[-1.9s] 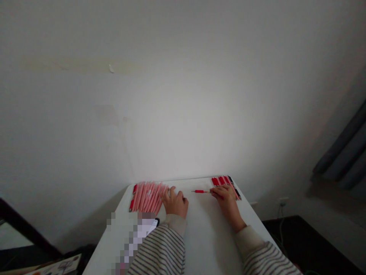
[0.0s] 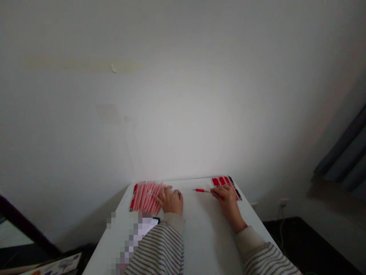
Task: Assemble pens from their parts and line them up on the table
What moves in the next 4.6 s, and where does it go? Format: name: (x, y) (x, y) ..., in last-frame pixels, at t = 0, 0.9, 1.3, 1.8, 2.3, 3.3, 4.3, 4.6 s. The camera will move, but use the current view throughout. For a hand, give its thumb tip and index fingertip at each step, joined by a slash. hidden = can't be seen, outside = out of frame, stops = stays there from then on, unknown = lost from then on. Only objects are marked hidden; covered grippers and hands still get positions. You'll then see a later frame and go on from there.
small metal pen spring: hidden (191, 193) (191, 192) (186, 194) (183, 195) (183, 195) hidden hidden
left hand: (179, 195)/(179, 194) (189, 195)/(191, 193) (186, 194)/(188, 192) (184, 197)/(185, 197) (183, 198)/(182, 196) (182, 197)/(181, 196) (190, 196)/(192, 195) (187, 194)/(188, 193)

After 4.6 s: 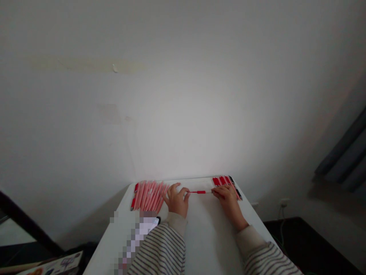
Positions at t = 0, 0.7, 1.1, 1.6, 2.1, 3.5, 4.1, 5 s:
red rubber pen grip: (201, 192) (206, 188) (207, 186) (206, 186) (206, 186) (198, 194) (193, 192) (189, 193)
red ink refill: (194, 192) (185, 186) (188, 191) stops
left hand: (187, 194)/(189, 193) (177, 190)/(179, 189) (185, 196)/(186, 197) (186, 200)/(186, 197) (186, 200)/(185, 197) (193, 197)/(195, 194) (189, 195)/(190, 192) (190, 197)/(188, 193)

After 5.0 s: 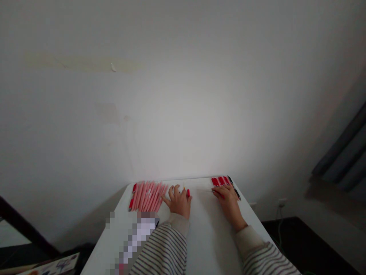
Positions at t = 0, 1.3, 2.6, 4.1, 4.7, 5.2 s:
clear pen barrel tube: (205, 190) (201, 195) (201, 195) (201, 196) (198, 193) (195, 192)
left hand: (189, 197)/(187, 193) (196, 197)/(195, 196) (192, 194)/(193, 196) stops

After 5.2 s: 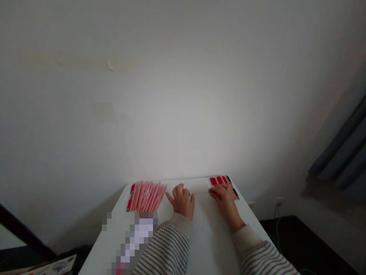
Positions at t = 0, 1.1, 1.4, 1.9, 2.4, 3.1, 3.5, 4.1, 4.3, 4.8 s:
left hand: (191, 195)/(190, 196) (191, 196)/(189, 192) (191, 196)/(189, 194) (192, 197)/(191, 194) (198, 200)/(198, 196) (198, 201)/(199, 197) (198, 201)/(199, 198) (197, 200)/(199, 197) (197, 198)/(198, 196) (195, 196)/(196, 195)

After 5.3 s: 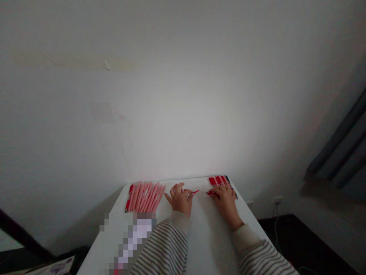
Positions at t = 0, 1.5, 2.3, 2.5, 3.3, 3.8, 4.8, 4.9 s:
clear pen body with red clip: (212, 194) (211, 194) (210, 196) (212, 194) (214, 192) (214, 193) (206, 193) (204, 193)
left hand: (192, 196)/(193, 194) (195, 198)/(194, 194) (197, 201)/(198, 199) (197, 201)/(198, 199) (198, 194)/(197, 194) (197, 194)/(197, 194) (190, 198)/(188, 192) (187, 199)/(184, 193)
right hand: (212, 194)/(209, 192) (210, 194)/(208, 192) (210, 195)/(206, 194) (211, 194)/(208, 192) (214, 193)/(211, 190) (213, 193)/(210, 191) (207, 192)/(203, 193) (206, 191)/(201, 193)

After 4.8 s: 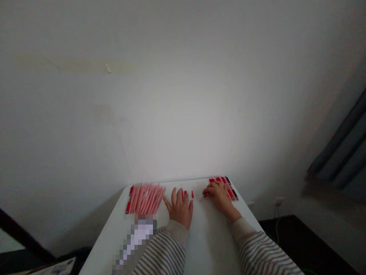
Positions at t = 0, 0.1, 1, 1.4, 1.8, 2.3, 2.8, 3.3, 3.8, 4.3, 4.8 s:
clear pen body with red clip: (206, 194) (205, 194) (200, 190) stops
left hand: (190, 200)/(188, 194) (187, 201)/(185, 195) (187, 205)/(175, 197) (186, 207)/(175, 196) (185, 207)/(175, 197) (185, 207)/(175, 197) (185, 207)/(175, 197) (185, 207)/(175, 197) (185, 207)/(175, 197) (185, 207)/(175, 197) (182, 205)/(176, 195)
right hand: (208, 193)/(203, 194) (207, 193)/(202, 195) (201, 190)/(197, 190) (207, 191)/(204, 187) (206, 205)/(204, 197) (206, 205)/(204, 197) (206, 204)/(204, 197) (204, 195)/(202, 190) (199, 194)/(195, 192) (196, 196)/(196, 196) (204, 195)/(201, 191)

